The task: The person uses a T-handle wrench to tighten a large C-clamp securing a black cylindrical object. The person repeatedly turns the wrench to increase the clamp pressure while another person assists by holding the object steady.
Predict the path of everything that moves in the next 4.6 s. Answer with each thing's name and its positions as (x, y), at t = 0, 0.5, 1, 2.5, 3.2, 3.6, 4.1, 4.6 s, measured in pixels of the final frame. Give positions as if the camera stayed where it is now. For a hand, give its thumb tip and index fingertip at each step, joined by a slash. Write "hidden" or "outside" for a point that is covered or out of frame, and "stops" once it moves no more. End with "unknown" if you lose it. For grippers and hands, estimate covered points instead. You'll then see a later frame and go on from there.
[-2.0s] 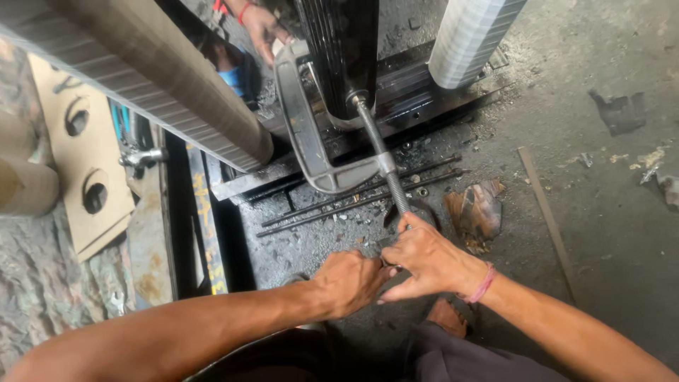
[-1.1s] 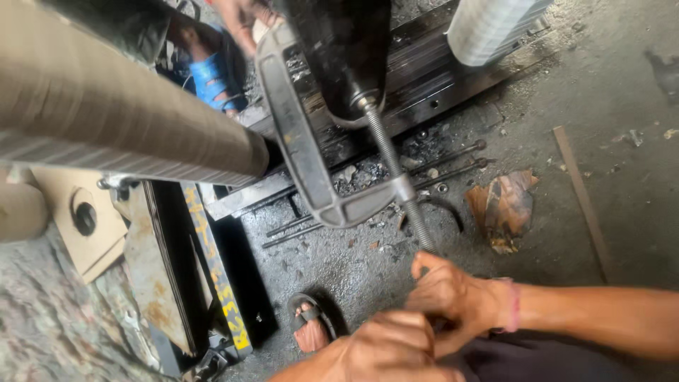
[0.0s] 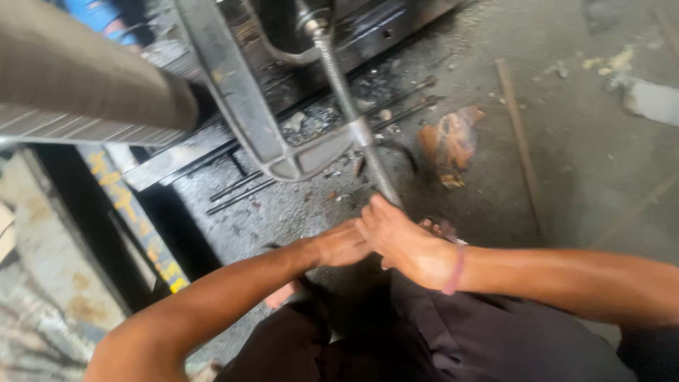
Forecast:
large grey metal C-clamp with T-handle screw: (324, 149) (304, 135) (310, 140) (327, 141) (349, 133) (346, 128) (305, 136) (327, 142)
left hand: (387, 242)/(393, 238) (370, 233)/(373, 230) (350, 262)/(337, 252) (467, 193)/(447, 199) (407, 237)/(414, 230) (400, 233)/(401, 241) (358, 258)/(346, 263) (383, 247)/(375, 262)
right hand: (380, 264)/(364, 223) (371, 237)/(379, 233) (362, 283)/(375, 252) (436, 248)/(414, 228) (409, 258)/(402, 216) (407, 241)/(412, 230) (375, 256)/(387, 249) (389, 280)/(390, 262)

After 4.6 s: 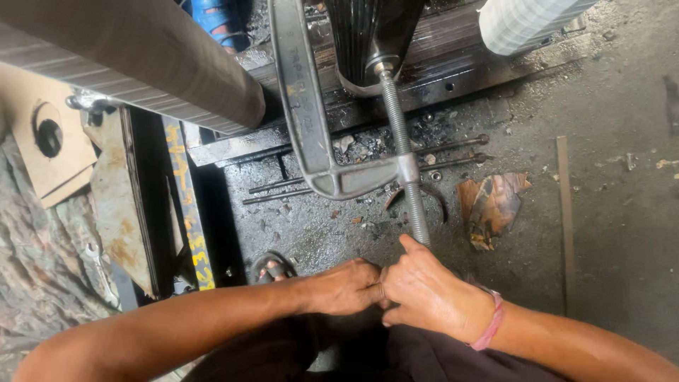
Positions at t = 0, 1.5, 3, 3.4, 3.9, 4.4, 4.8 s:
large grey metal C-clamp with T-handle screw: (370, 175) (364, 189) (398, 175) (397, 174) (397, 175) (394, 174) (387, 178)
left hand: (393, 289)/(382, 300) (387, 304)/(365, 311) (430, 293)/(403, 299) (428, 292)/(399, 299) (427, 291)/(398, 297) (425, 291)/(394, 300) (417, 293)/(397, 295)
right hand: (390, 323)/(396, 306) (377, 331)/(408, 310) (400, 249)/(447, 172) (401, 247)/(445, 172) (400, 247)/(443, 171) (398, 246)/(440, 172) (390, 248)/(440, 174)

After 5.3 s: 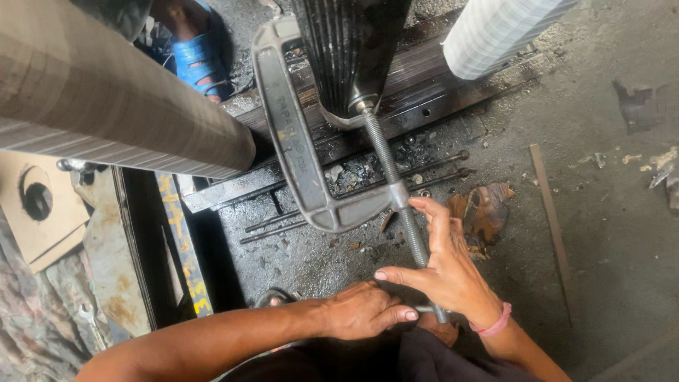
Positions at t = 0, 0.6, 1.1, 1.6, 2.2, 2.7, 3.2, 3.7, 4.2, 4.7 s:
large grey metal C-clamp with T-handle screw: (364, 205) (362, 204) (364, 203) (372, 200) (381, 194) (380, 194) (379, 195) (372, 198) (366, 200) (365, 200)
left hand: (412, 315)/(388, 322) (411, 313)/(387, 322) (412, 312)/(389, 322) (416, 310)/(394, 316) (427, 305)/(391, 313) (425, 305)/(388, 314) (426, 306)/(387, 315) (419, 308)/(393, 316) (412, 309)/(388, 320) (411, 309)/(387, 320)
right hand: (381, 276)/(419, 197) (381, 275)/(416, 197) (382, 274)/(417, 195) (387, 270)/(422, 193) (399, 260)/(424, 188) (398, 262)/(423, 189) (397, 262)/(423, 191) (389, 266)/(418, 192) (385, 267)/(418, 194) (384, 269)/(416, 195)

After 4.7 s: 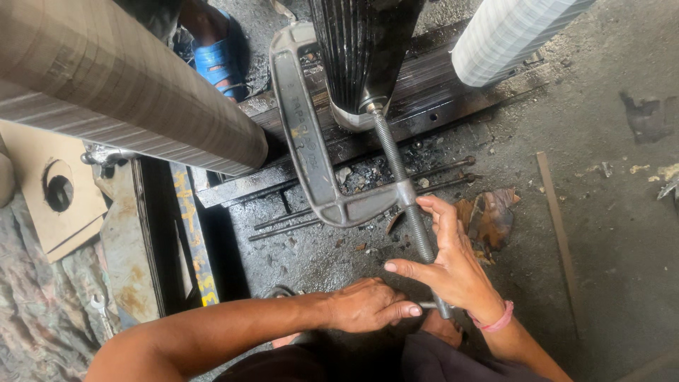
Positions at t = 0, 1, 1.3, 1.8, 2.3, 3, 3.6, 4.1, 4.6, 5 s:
left hand: (414, 309)/(391, 321) (416, 310)/(391, 321) (417, 309)/(391, 321) (421, 307)/(396, 320) (423, 306)/(398, 318) (422, 305)/(396, 317) (418, 306)/(397, 313) (407, 321)/(394, 316) (419, 303)/(387, 289) (389, 225)/(396, 163)
right hand: (389, 268)/(422, 197) (391, 268)/(424, 197) (392, 267)/(424, 197) (395, 263)/(425, 196) (399, 261)/(424, 195) (398, 259)/(425, 195) (400, 260)/(424, 197) (466, 301)/(467, 296) (553, 269)/(530, 284) (644, 317)/(557, 297)

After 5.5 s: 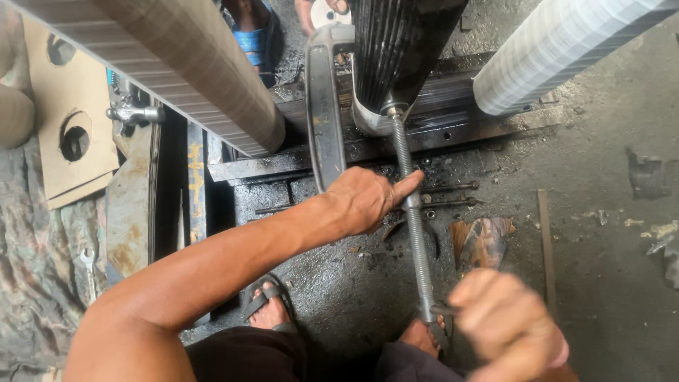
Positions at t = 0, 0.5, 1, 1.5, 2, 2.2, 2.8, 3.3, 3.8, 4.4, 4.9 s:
large grey metal C-clamp with T-handle screw: (380, 202) (378, 195) (373, 196) (363, 195) (377, 194) (370, 195) (369, 191) (364, 194) (374, 197) (366, 196) (364, 200)
left hand: (378, 197)/(413, 168) (385, 193)/(424, 168) (377, 207)/(413, 167) (361, 196)/(405, 169) (371, 191)/(411, 163) (366, 193)/(408, 160) (372, 196)/(414, 166) (369, 189)/(409, 164) (372, 195)/(413, 165) (368, 199)/(411, 170) (364, 198)/(405, 171)
right hand: outside/(508, 351) (337, 288)/(337, 281) (349, 307)/(355, 291) (393, 288)/(417, 299) (569, 276)/(536, 283) (317, 334)/(329, 305) (414, 236)/(388, 248) (346, 294)/(321, 280) (486, 275)/(480, 260) (415, 243)/(411, 238) (360, 294)/(412, 236)

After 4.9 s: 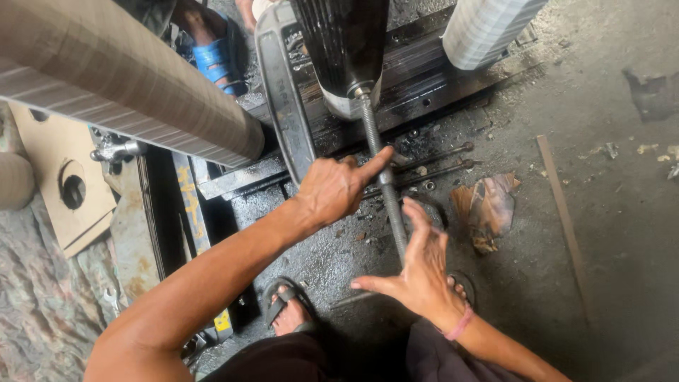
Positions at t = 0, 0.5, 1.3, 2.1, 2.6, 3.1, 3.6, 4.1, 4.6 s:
large grey metal C-clamp with T-handle screw: (352, 185) (358, 179) (361, 173) (362, 171) (359, 161) stops
left hand: (354, 183)/(389, 147) (361, 183)/(394, 141) (364, 182)/(398, 134) (365, 179)/(402, 131) (367, 169)/(404, 124) stops
right hand: (367, 279)/(407, 210) (381, 276)/(402, 243) (386, 275)/(405, 237) (389, 279)/(407, 237) (391, 264)/(405, 223) (390, 267)/(401, 223) (389, 270)/(400, 227) (393, 263)/(403, 222) (393, 261)/(402, 221)

